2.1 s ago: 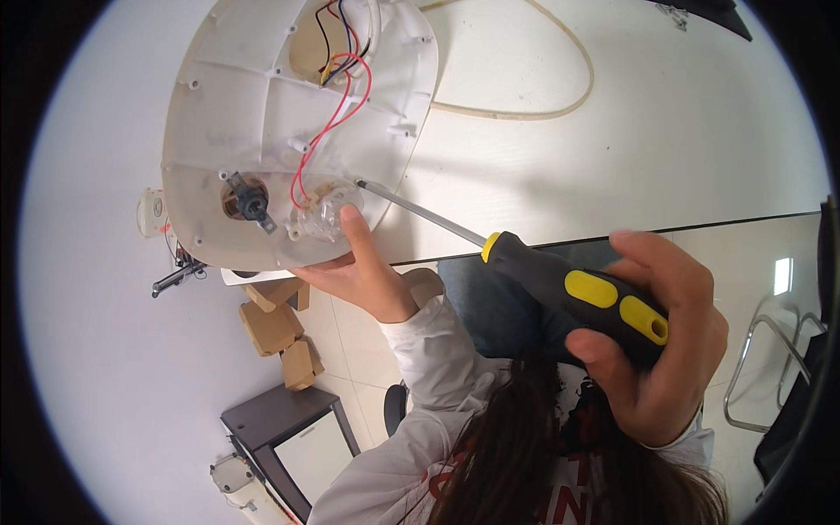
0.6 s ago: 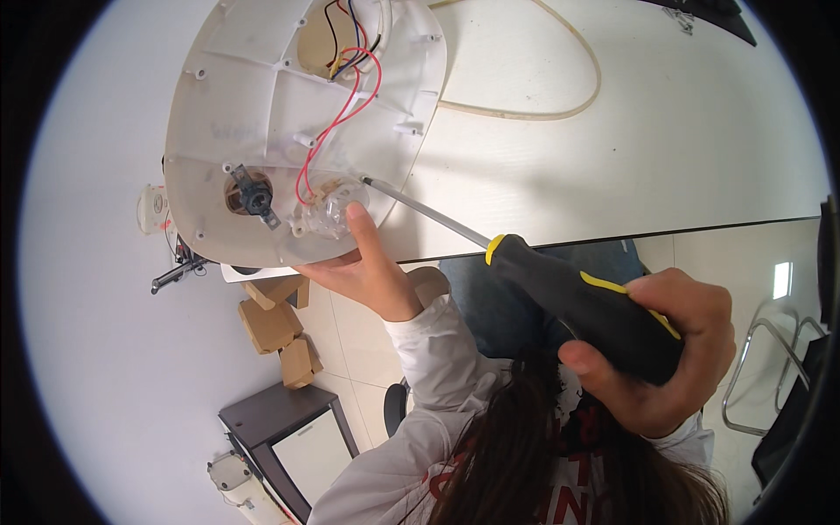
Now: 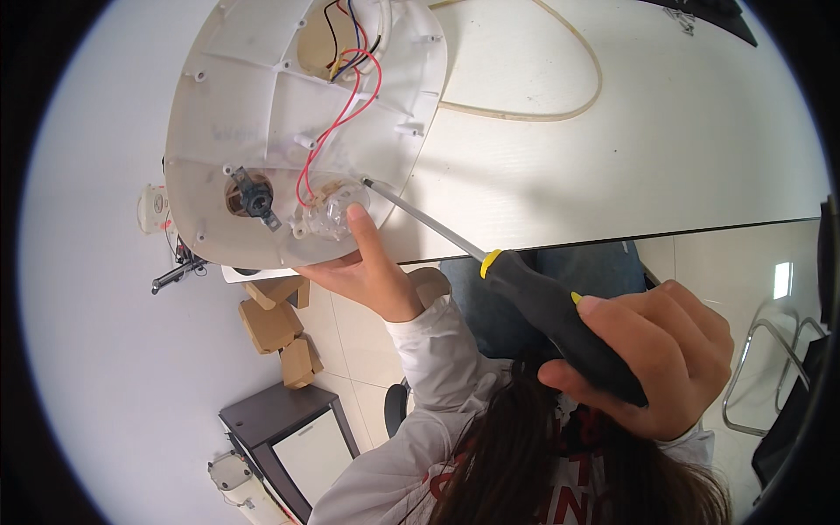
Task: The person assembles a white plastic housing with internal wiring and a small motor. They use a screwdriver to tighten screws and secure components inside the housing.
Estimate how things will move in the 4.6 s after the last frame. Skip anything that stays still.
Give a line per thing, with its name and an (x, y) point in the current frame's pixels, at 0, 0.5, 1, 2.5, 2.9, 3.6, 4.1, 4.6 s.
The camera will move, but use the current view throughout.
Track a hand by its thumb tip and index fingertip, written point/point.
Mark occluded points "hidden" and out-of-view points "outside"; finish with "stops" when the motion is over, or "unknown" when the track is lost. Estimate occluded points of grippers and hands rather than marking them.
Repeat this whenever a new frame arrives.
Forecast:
black and yellow screwdriver: (509, 277) (500, 286) (506, 278) (509, 276) (501, 286) (816, 192) hidden hidden
left hand: (354, 204)/(288, 210) (351, 203)/(289, 209) (352, 204)/(288, 213) (349, 204)/(281, 215) (349, 206)/(283, 217) (356, 231)/(281, 250) (612, 115)/(603, 71) outside
right hand: (541, 376)/(598, 303) (549, 360)/(587, 305) (555, 358)/(594, 293) (550, 349)/(589, 297) (547, 370)/(583, 305) unknown

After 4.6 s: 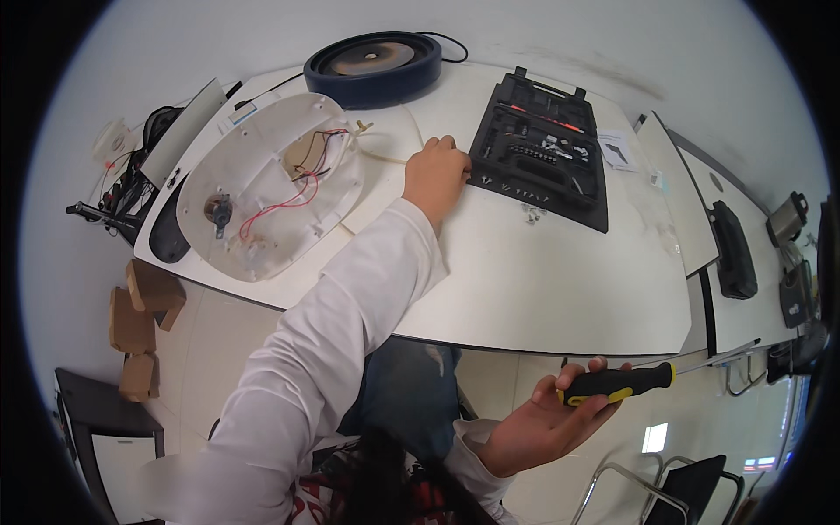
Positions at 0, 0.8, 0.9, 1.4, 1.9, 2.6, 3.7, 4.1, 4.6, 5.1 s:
black and yellow screwdriver: (658, 377) (535, 295) (520, 315) (429, 351) (412, 351) (405, 360) (382, 360) (379, 336) (362, 328) (346, 336)
small silver screw: hidden (314, 271) (278, 290) (231, 286) (230, 294) (237, 304) (222, 291) (273, 263) (264, 252) (257, 253)
left hand: (462, 174)/(466, 169) (311, 275)/(314, 256) (280, 294)/(280, 273) (229, 295)/(224, 278) (226, 296)/(226, 282) (231, 306)/(235, 296) (207, 284)/(220, 267) (203, 277)/(196, 267) (256, 271)/(229, 241) (252, 271)/(231, 243)
right hand: (611, 394)/(620, 364) (531, 362)/(570, 327) (515, 371)/(559, 338) (433, 392)/(495, 353) (415, 390)/(478, 349) (410, 400)/(474, 358) (396, 402)/(436, 382) (396, 385)/(429, 370) (383, 380)/(396, 365) (354, 398)/(394, 366)

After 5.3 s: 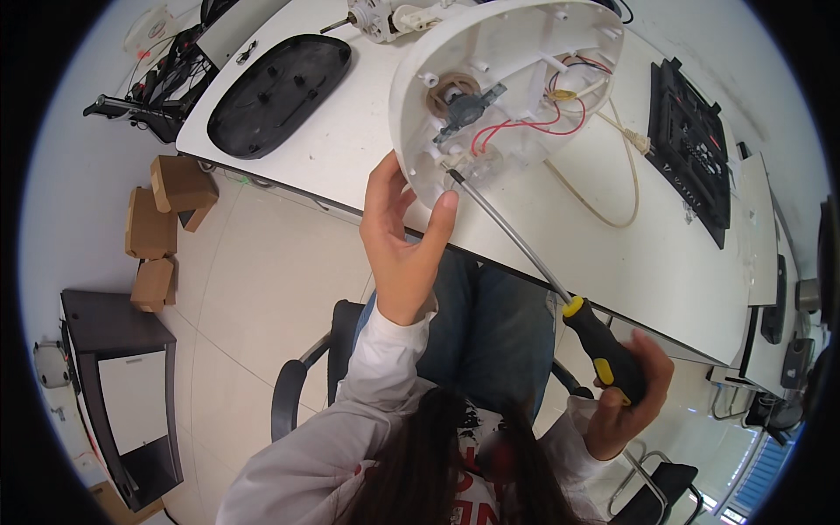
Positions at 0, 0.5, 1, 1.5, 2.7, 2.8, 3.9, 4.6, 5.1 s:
black and yellow screwdriver: (575, 310) (570, 309) (576, 309) (580, 308) (566, 310) (566, 311) (572, 305) (566, 311) (548, 301)
left hand: (454, 195)/(405, 144) (450, 193)/(410, 147) (448, 177)/(409, 147) (448, 175)/(413, 150) (446, 175)/(412, 152) (445, 177)/(411, 152) (438, 175)/(414, 153) (436, 176)/(415, 153) (395, 176)/(383, 153)
right hand: (587, 385)/(643, 339) (584, 369)/(628, 346) (574, 369)/(626, 346) (605, 378)/(647, 346) (604, 381)/(634, 341) (594, 381)/(643, 342) (581, 367)/(632, 340) (586, 381)/(648, 351) (568, 372)/(625, 343)

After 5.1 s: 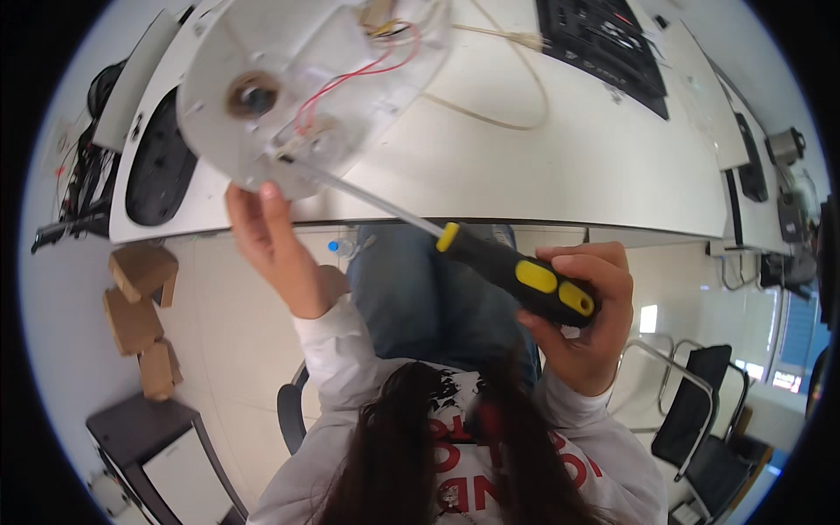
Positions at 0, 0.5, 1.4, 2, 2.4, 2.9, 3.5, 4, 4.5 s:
black and yellow screwdriver: (454, 240) (432, 268) (422, 246) (423, 255) (456, 250) (461, 244) (443, 260) (431, 259) (558, 243)
white plastic housing with wiring: (312, 72) (314, 59) (303, 65) (319, 58) (337, 52) (339, 52) (342, 49) (329, 49) (318, 48)
small silver screw: (280, 157) (270, 157) hidden hidden (301, 156) (306, 151) (300, 145) (294, 135) (286, 130)
left hand: (263, 183)/(251, 166) (259, 160)/(244, 158) (245, 165)/(221, 161) (259, 154)/(255, 153) (278, 152)/(270, 154) (275, 146)/(272, 153) (275, 144)/(274, 151) (286, 138)/(269, 138) (280, 142)/(259, 134)
right hand: (515, 308)/(563, 255) (486, 338)/(518, 293) (469, 315)/(498, 273) (477, 312)/(499, 262) (495, 310)/(517, 269) (502, 310)/(525, 256) (523, 299)/(496, 298) (501, 330)/(495, 307) (605, 298)/(607, 256)

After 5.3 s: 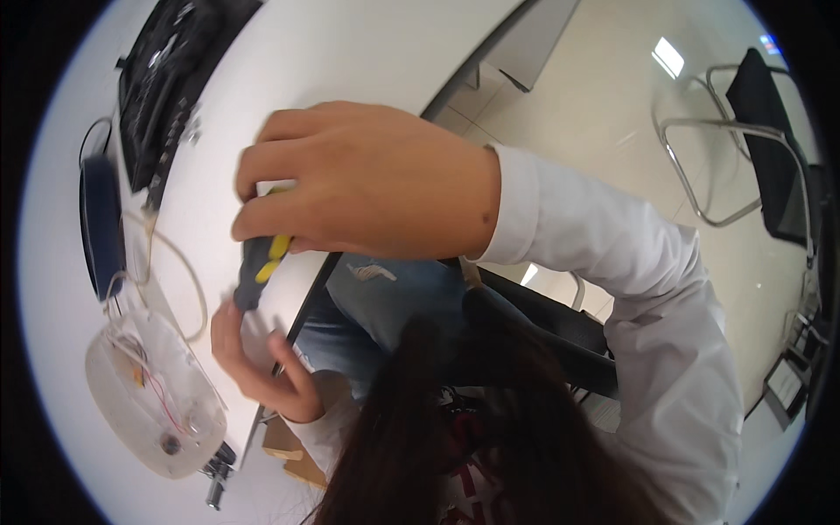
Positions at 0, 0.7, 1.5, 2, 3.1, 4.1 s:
black and yellow screwdriver: (251, 289) (218, 301) (237, 296) (235, 303) (222, 300) (225, 287)
left hand: (265, 329)/(232, 306) (243, 353)/(207, 324) (262, 329)/(255, 292) (256, 319)/(243, 284) (262, 330)/(246, 299) (237, 312)/(222, 281)
right hand: (300, 230)/(274, 222) (512, 190)/(504, 186) (571, 331)/(571, 326) (643, 246)/(652, 243) (673, 271)/(680, 262) (695, 275)/(698, 281)

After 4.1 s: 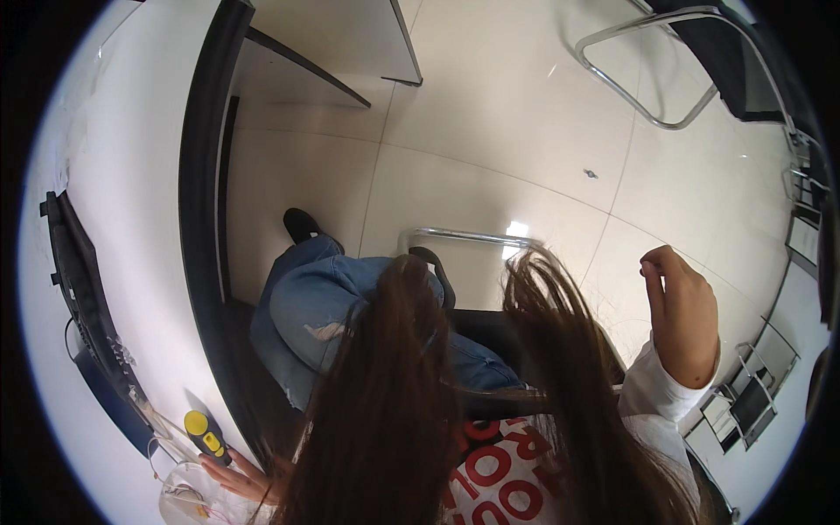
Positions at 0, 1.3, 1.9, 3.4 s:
small dark gray plastic bracket: (589, 173) (589, 173) (589, 173) (446, 112)
left hand: (233, 452)/(208, 449) (281, 367)/(263, 341) (317, 252)/(313, 220) (276, 380)/(250, 365)
right hand: (651, 263)/(657, 267) (610, 249)/(610, 246) (588, 203)/(593, 196) (459, 170)/(447, 125)

